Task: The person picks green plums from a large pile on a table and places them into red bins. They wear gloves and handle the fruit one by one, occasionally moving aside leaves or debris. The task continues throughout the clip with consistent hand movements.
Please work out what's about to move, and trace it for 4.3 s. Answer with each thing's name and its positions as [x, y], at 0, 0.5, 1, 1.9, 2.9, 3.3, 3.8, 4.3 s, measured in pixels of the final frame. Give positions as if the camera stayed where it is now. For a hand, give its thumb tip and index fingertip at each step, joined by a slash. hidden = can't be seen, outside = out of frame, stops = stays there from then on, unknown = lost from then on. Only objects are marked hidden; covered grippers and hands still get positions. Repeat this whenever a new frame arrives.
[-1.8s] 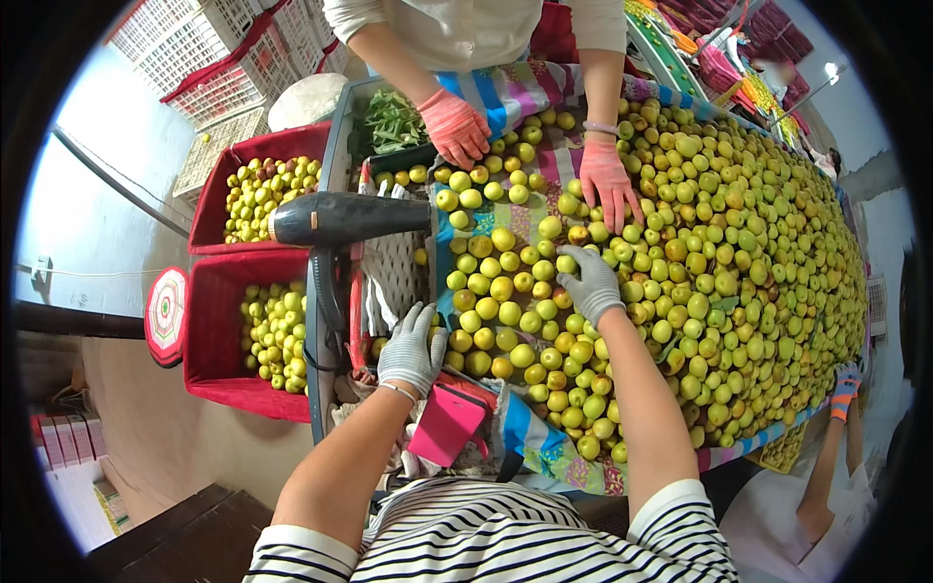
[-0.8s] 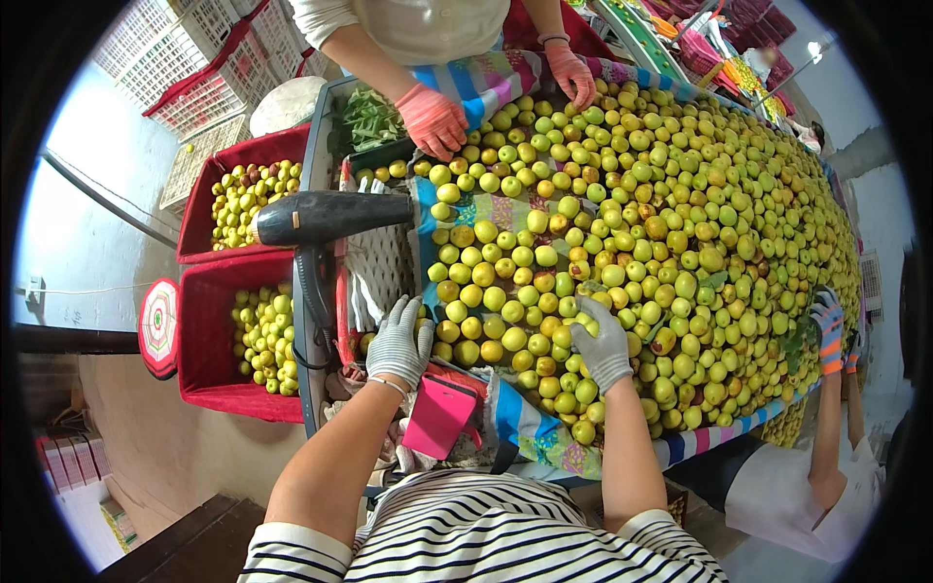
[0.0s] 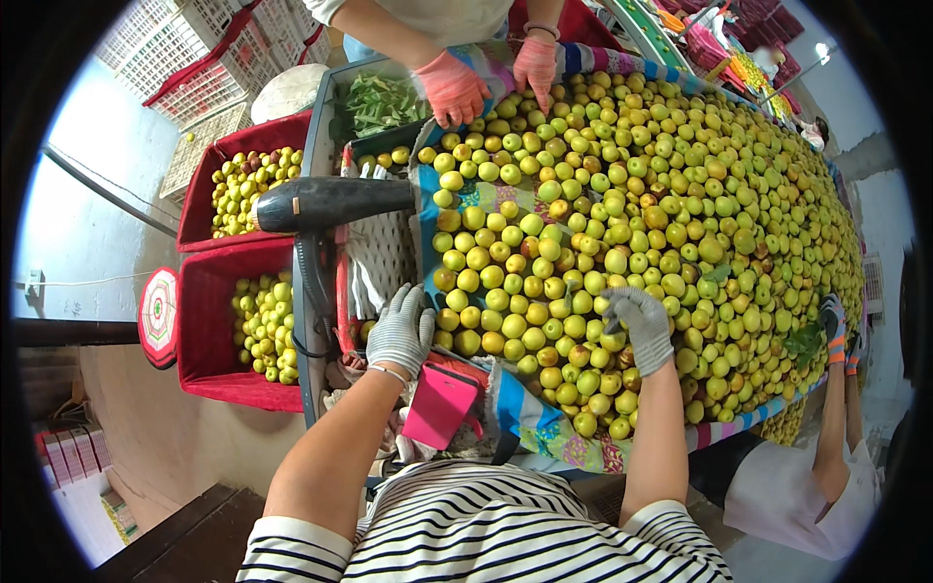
right hand: [616, 301]/[606, 295] [531, 378]/[530, 371] [559, 249]/[559, 236] [552, 295]/[542, 283] [636, 237]/[643, 217] [589, 251]/[599, 228] [544, 260]/[536, 256] [380, 279]/[374, 225]

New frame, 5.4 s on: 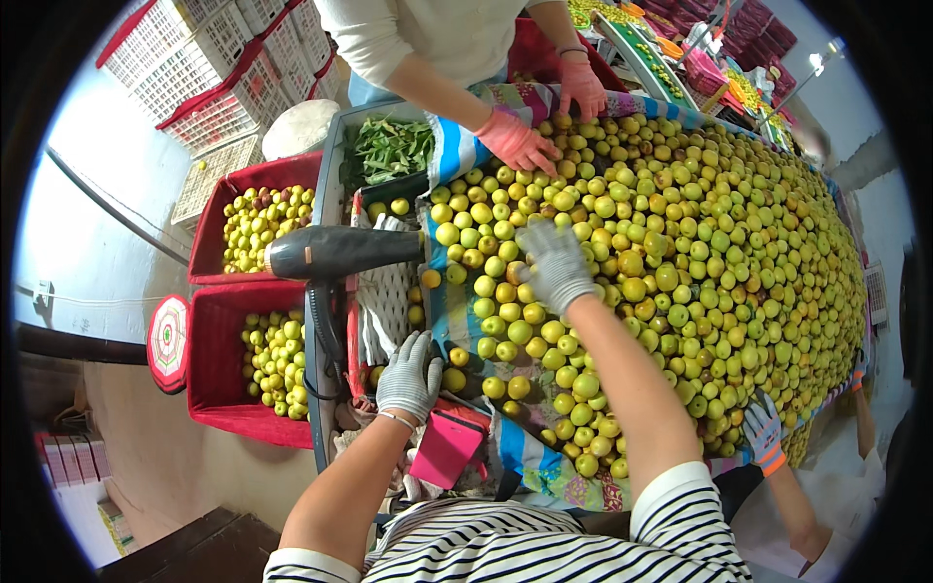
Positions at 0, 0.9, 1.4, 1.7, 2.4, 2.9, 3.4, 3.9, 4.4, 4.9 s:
yellow-green plum: hidden hidden hidden hidden hidden hidden [564, 255] [408, 237] hidden hidden
right hand: [522, 269]/[528, 232] [496, 272]/[512, 234] [517, 292]/[515, 264] [578, 287]/[582, 256] [480, 336]/[478, 309] [624, 287]/[625, 265] [556, 281]/[559, 277] [433, 246]/[439, 217] [421, 334]/[425, 321] [490, 388]/[486, 348]

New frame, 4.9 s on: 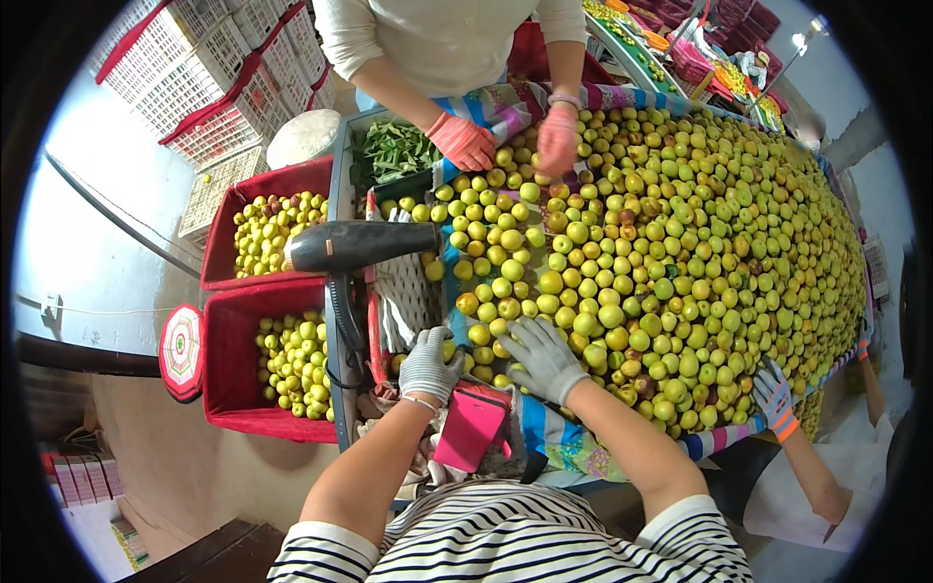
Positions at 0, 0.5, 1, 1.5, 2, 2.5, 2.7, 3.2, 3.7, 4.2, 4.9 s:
large yellow-green plum: hidden hidden hidden [449, 362] [443, 354] [444, 359] [442, 361] [437, 359] [429, 353] [432, 359] [439, 368]
large yellow-green plum: hidden hidden [556, 293] [457, 334] [447, 326] [448, 332] [446, 333] [439, 330] [421, 323] [427, 329] [437, 335]
large yellow-green plum: hidden hidden hidden hidden hidden [563, 238] [557, 241] [486, 311] [447, 332] [452, 339] [459, 348]
left hand: [459, 355]/[446, 335] [468, 355]/[455, 335] [465, 338]/[455, 337] [446, 316]/[469, 325] [433, 305]/[460, 318] [433, 309]/[460, 325] [432, 311]/[459, 327] [420, 305]/[462, 318] [397, 301]/[438, 311] [408, 303]/[440, 318] [426, 305]/[463, 321]
right hand: [506, 370]/[499, 332] [556, 286]/[550, 267] [538, 301]/[551, 282] [519, 336]/[533, 293] [567, 318]/[579, 290] [572, 251]/[569, 228] [566, 252]/[561, 229] [483, 325]/[485, 290] [547, 377]/[558, 338] [565, 393]/[573, 354] [541, 314]/[547, 290]

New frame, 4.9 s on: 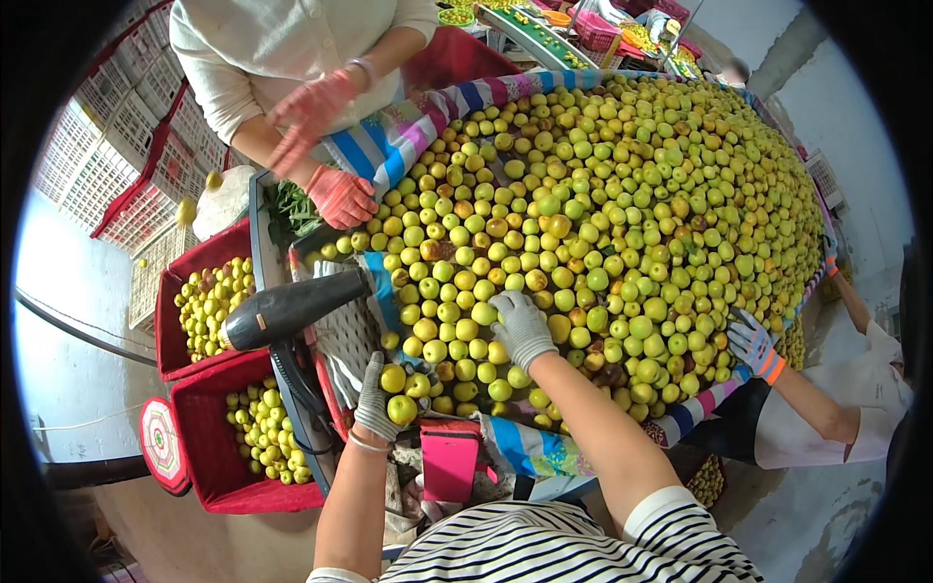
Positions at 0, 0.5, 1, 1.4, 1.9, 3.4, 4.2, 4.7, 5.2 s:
large yellow-green plum: [402, 410] [399, 417] [364, 433] [279, 475] hidden hidden hidden hidden hidden
large yellow-green plum: [392, 377] [393, 383] [347, 401] [263, 455] hidden hidden hidden hidden hidden
large yellow-green plum: [417, 385] [417, 393] [376, 403] [281, 453] hidden hidden hidden hidden hidden
large yellow-green plum: [484, 313] [412, 361] [366, 373] [269, 435] hidden hidden hidden hidden hidden
left hand: [373, 351]/[414, 356] [373, 357]/[412, 347] [309, 385]/[353, 357] [239, 437]/[263, 421] [265, 431]/[279, 431] [355, 375]/[351, 369] [386, 406]/[376, 373] [438, 392]/[436, 362] [481, 391]/[471, 358]
right hand: [492, 328]/[492, 303] [426, 373]/[415, 340] [546, 385]/[550, 335] [515, 409]/[505, 358] [481, 386]/[474, 335] [481, 258]/[492, 222] [586, 407]/[588, 357] [537, 401]/[533, 347] [489, 351]/[496, 308]

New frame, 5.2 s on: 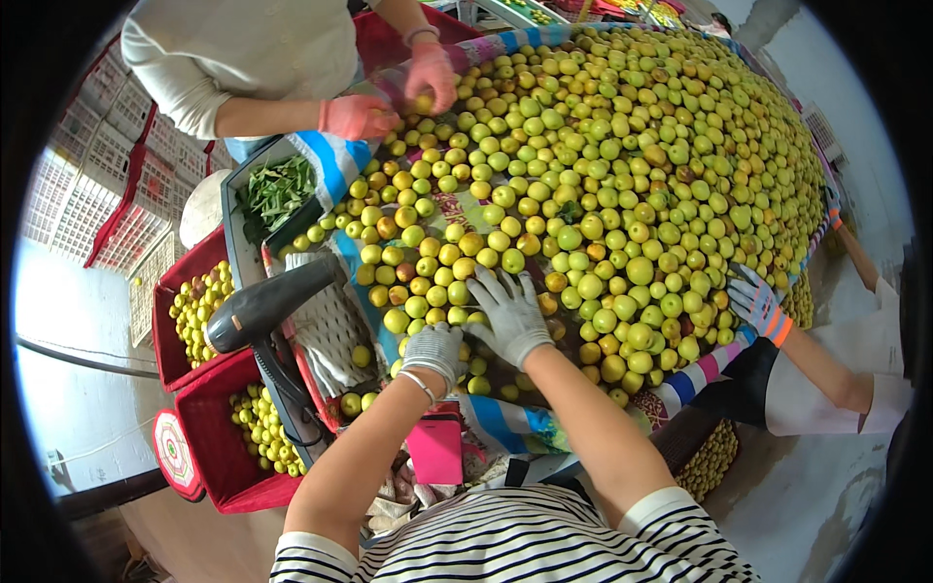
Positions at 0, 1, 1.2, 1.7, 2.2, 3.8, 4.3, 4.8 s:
yellow plum: hidden [373, 378] [375, 378] [371, 372] [368, 375] [373, 377] [345, 373] hidden
left hand: [465, 368]/[454, 335] [390, 376]/[372, 364] [392, 376]/[373, 363] [389, 371]/[371, 362] [386, 372]/[369, 361] [390, 373]/[372, 363] [358, 359]/[360, 352] [379, 407]/[410, 415]
right hand: [469, 326]/[472, 281] [543, 264]/[564, 231] [514, 275]/[531, 240] [460, 370]/[452, 326] [546, 400]/[528, 358] [588, 318]/[585, 290] [518, 381]/[521, 341] [430, 471]/[417, 418]

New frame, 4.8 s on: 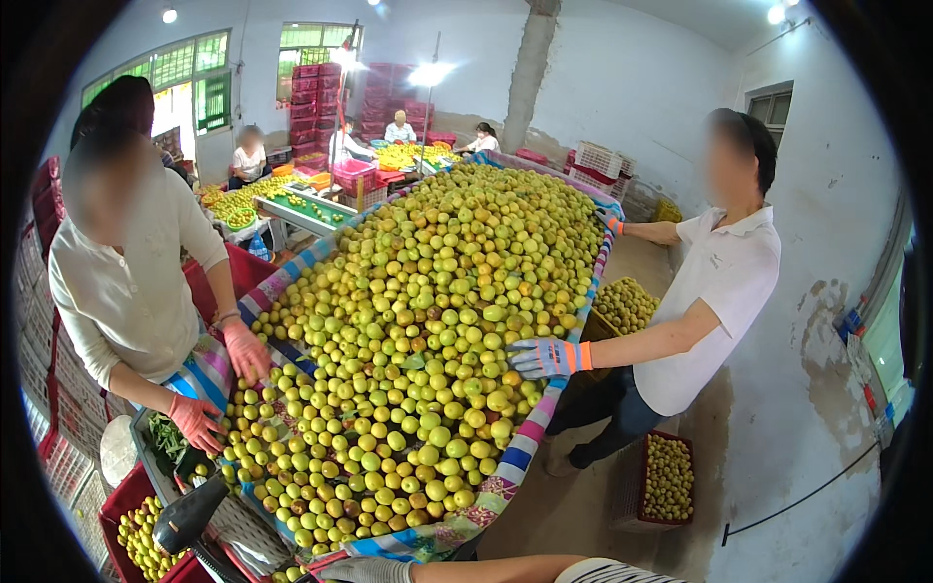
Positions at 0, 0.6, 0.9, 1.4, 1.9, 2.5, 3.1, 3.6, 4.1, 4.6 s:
left hand: [299, 580]/[326, 579] outside outside outside [284, 559]/[258, 544] [277, 555]/[260, 551] [281, 560]/[264, 554] [284, 560]/[267, 554] [282, 555]/[268, 551] [274, 547]/[262, 545]
right hand: outside/[317, 570] [463, 504]/[446, 474] [459, 506]/[440, 470] [451, 506]/[424, 473] [427, 521]/[394, 498] [378, 536]/[339, 509] [332, 401]/[317, 376] [314, 398]/[302, 374] [309, 460]/[294, 433] [388, 533]/[355, 509]

